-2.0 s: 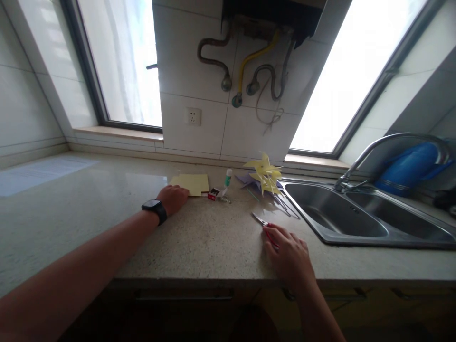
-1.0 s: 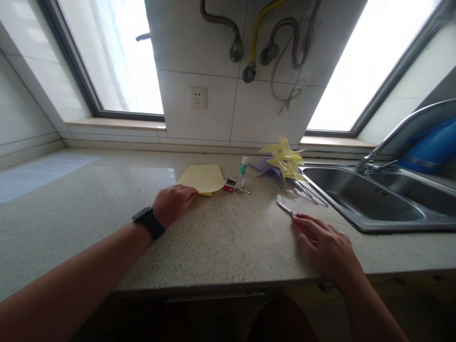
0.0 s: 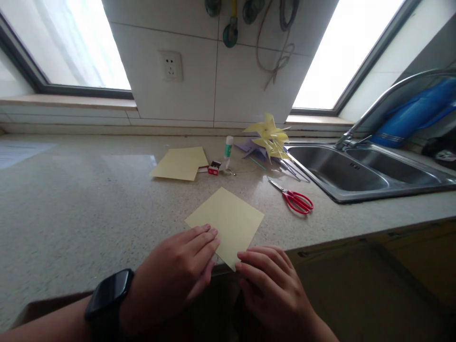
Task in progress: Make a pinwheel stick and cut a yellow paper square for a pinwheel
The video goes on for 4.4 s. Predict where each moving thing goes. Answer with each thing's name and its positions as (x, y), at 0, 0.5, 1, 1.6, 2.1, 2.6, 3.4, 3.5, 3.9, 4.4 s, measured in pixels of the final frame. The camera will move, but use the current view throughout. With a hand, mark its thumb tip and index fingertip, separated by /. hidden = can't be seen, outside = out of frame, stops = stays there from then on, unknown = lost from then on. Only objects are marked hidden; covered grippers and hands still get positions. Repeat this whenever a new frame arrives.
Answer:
left hand: (210, 261)/(223, 242) (219, 276)/(233, 247) (214, 267)/(232, 247) (212, 267)/(230, 245) (212, 267)/(229, 243) (212, 268)/(229, 241) (211, 268)/(228, 240) (211, 268)/(228, 240) (210, 270)/(229, 241) (208, 271)/(233, 246)
right hand: (249, 275)/(238, 270) (244, 271)/(236, 269) (245, 266)/(237, 266) (241, 269)/(233, 264) (238, 267)/(234, 269) (239, 269)/(234, 268) (241, 268)/(231, 263) stops

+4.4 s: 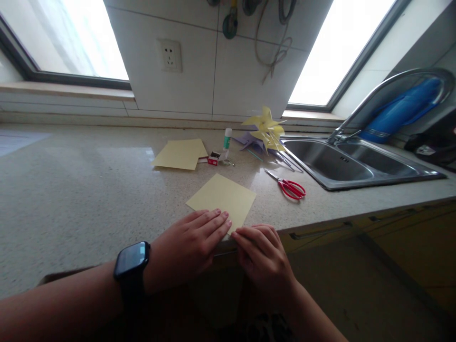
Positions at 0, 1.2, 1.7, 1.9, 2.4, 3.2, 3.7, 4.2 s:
right hand: (243, 245)/(232, 237) (241, 246)/(235, 245) (240, 244)/(234, 241) (239, 243)/(232, 238) (237, 241)/(231, 233) (240, 244)/(233, 235) (239, 242)/(230, 228) (237, 244)/(230, 225)

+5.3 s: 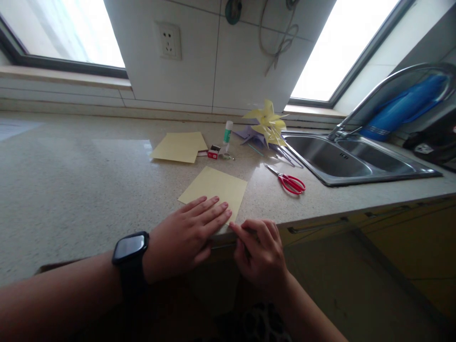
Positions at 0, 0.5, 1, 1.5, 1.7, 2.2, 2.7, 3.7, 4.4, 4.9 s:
right hand: (240, 240)/(231, 225) (237, 236)/(229, 217) (231, 237)/(227, 211) (233, 239)/(228, 217) (237, 239)/(229, 224) (238, 237)/(228, 221) (241, 240)/(231, 226) (235, 238)/(227, 219) (229, 237)/(224, 211) (228, 239)/(223, 214)

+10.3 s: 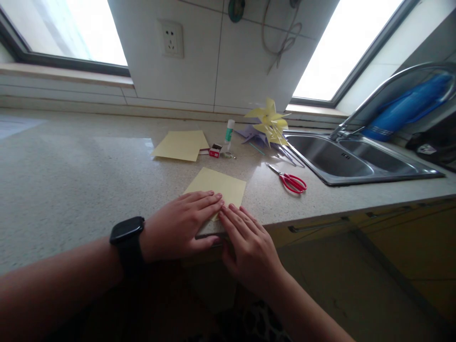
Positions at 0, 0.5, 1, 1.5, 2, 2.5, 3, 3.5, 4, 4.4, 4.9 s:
right hand: (228, 241)/(219, 213) (227, 244)/(218, 211) (225, 242)/(218, 212) (226, 242)/(218, 213) (225, 240)/(216, 212) (223, 243)/(216, 210) (222, 239)/(216, 209) (222, 240)/(216, 208) stops

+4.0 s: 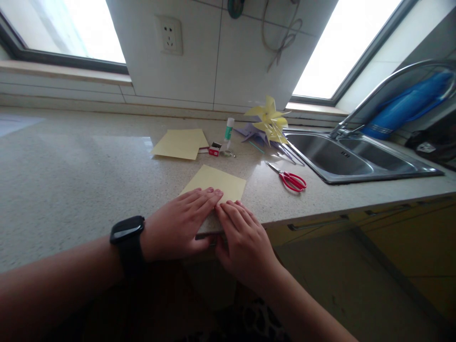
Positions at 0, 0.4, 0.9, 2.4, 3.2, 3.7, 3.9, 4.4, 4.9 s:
yellow paper square: (213, 188) (213, 189) (215, 188) (220, 186) (220, 187) (220, 186) (219, 190) stops
left hand: (210, 236)/(224, 199) (210, 237)/(224, 200) (210, 237)/(226, 202) (219, 227)/(228, 205) (220, 229)/(229, 205) (219, 231)/(228, 204) (220, 231)/(229, 208) (221, 232)/(226, 216) (220, 232)/(226, 215)
right hand: (221, 237)/(215, 207) (220, 238)/(214, 205) (218, 239)/(215, 207) (230, 229)/(227, 209) (228, 233)/(222, 205) (228, 235)/(221, 203) (230, 237)/(222, 207) (233, 233)/(226, 210) (235, 230)/(228, 209)

